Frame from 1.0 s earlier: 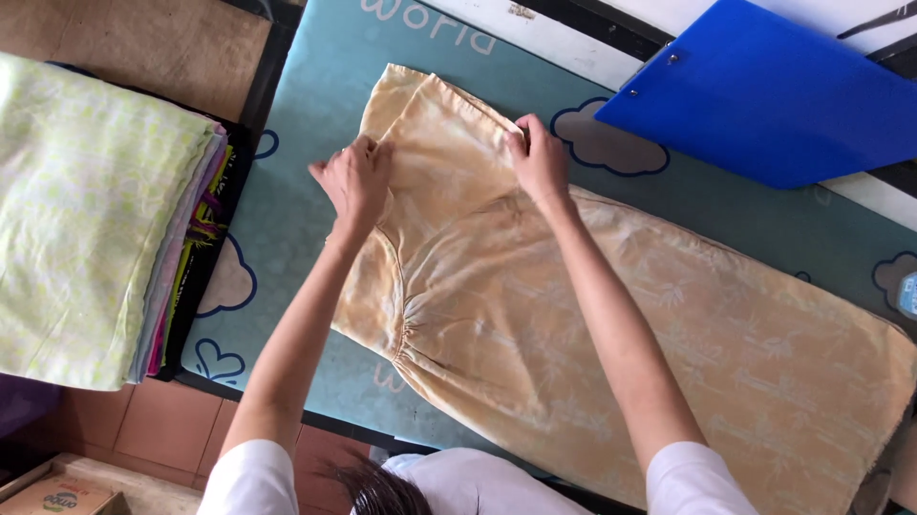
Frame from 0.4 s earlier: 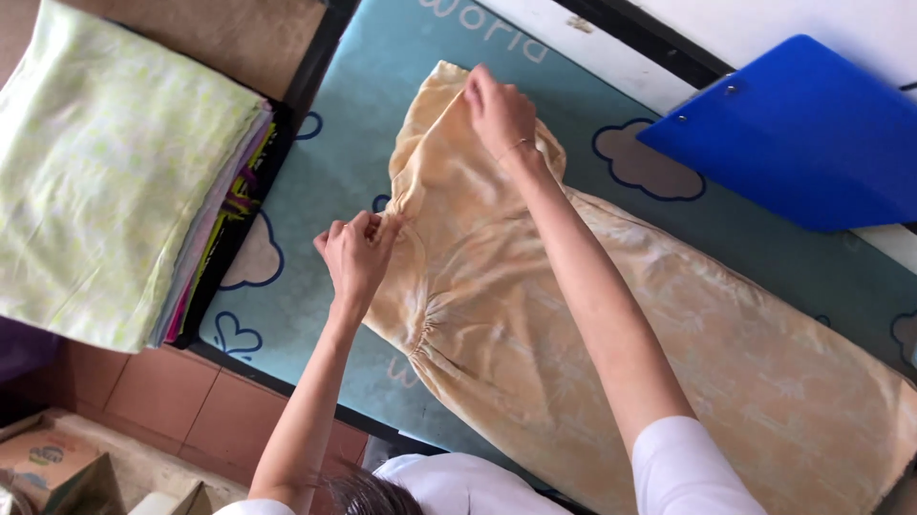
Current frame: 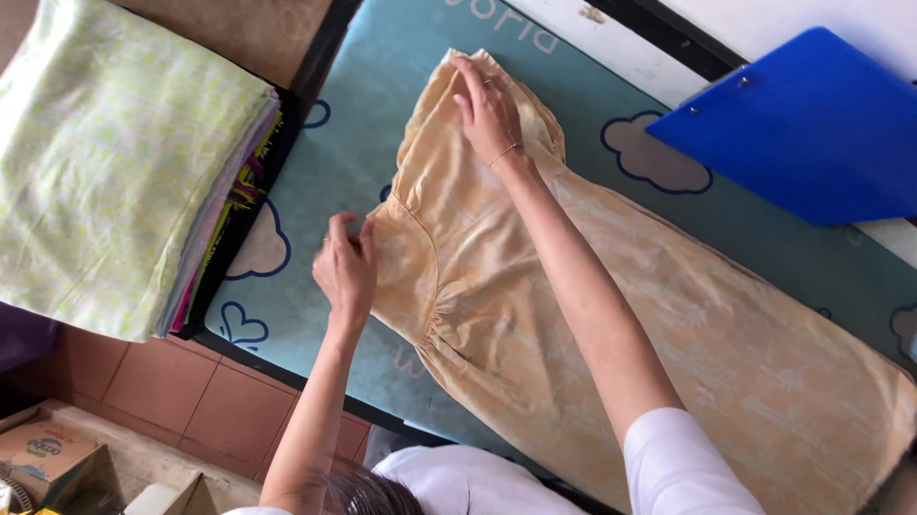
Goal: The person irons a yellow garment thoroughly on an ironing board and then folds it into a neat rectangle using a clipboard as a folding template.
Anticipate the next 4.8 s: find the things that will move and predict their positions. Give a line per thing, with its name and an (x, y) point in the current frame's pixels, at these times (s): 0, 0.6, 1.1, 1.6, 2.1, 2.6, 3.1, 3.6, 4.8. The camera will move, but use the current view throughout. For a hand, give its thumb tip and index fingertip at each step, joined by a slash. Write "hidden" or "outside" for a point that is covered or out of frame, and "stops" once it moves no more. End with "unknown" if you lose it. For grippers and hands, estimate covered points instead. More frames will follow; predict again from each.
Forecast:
pale yellow patterned dress: (609, 308) (621, 341) (616, 341) (623, 344) (616, 363) stops
blue clipboard: (810, 129) (810, 129) (810, 129) (810, 129) (810, 129) (787, 184) (645, 318) (600, 296) (732, 476)
left hand: (370, 225)/(357, 225) (473, 336)/(463, 280) (457, 369)/(406, 351) (431, 364)/(394, 353) (633, 229)/(646, 196) (672, 152)/(667, 117) (592, 375)/(581, 343) (535, 335)/(507, 306) (692, 471)/(689, 435)
right hand: (461, 90)/(453, 59) (597, 335)/(631, 312) (534, 342)/(557, 308) (546, 394)/(553, 362) (784, 302)/(843, 293) (839, 254)/(871, 257) (656, 453)/(656, 437) (691, 473)/(722, 467) outside

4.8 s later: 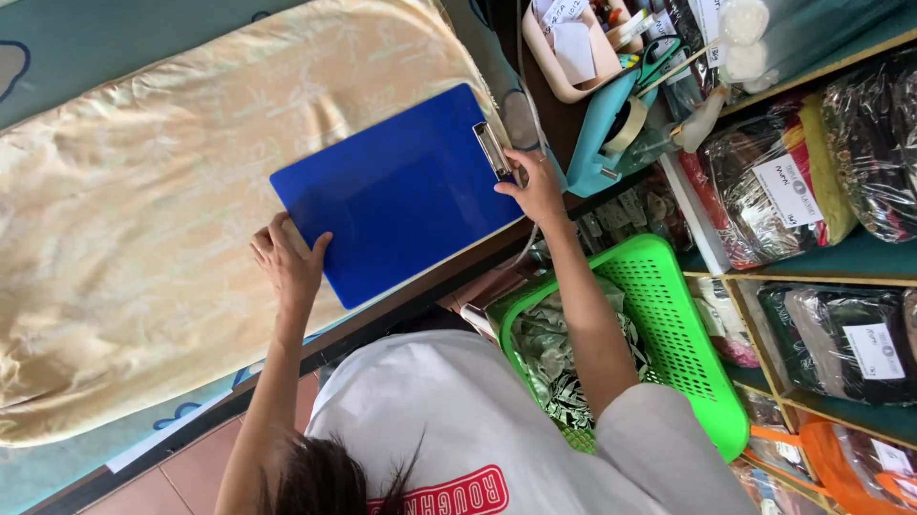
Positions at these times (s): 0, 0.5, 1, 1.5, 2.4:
pale yellow patterned dress: (179, 229) (179, 229) (179, 229) (139, 242) (174, 292)
blue clipboard: (401, 193) (406, 198) (414, 203) (434, 204) (434, 204)
left hand: (331, 233)/(286, 216) (326, 240)/(306, 218) (310, 229)/(282, 204) (202, 117)/(155, 48) (128, 346)/(145, 310)
right hand: (492, 190)/(504, 151) (512, 187)/(508, 155) (478, 122)/(479, 89) (401, 18)/outside (502, 191)/(495, 188)

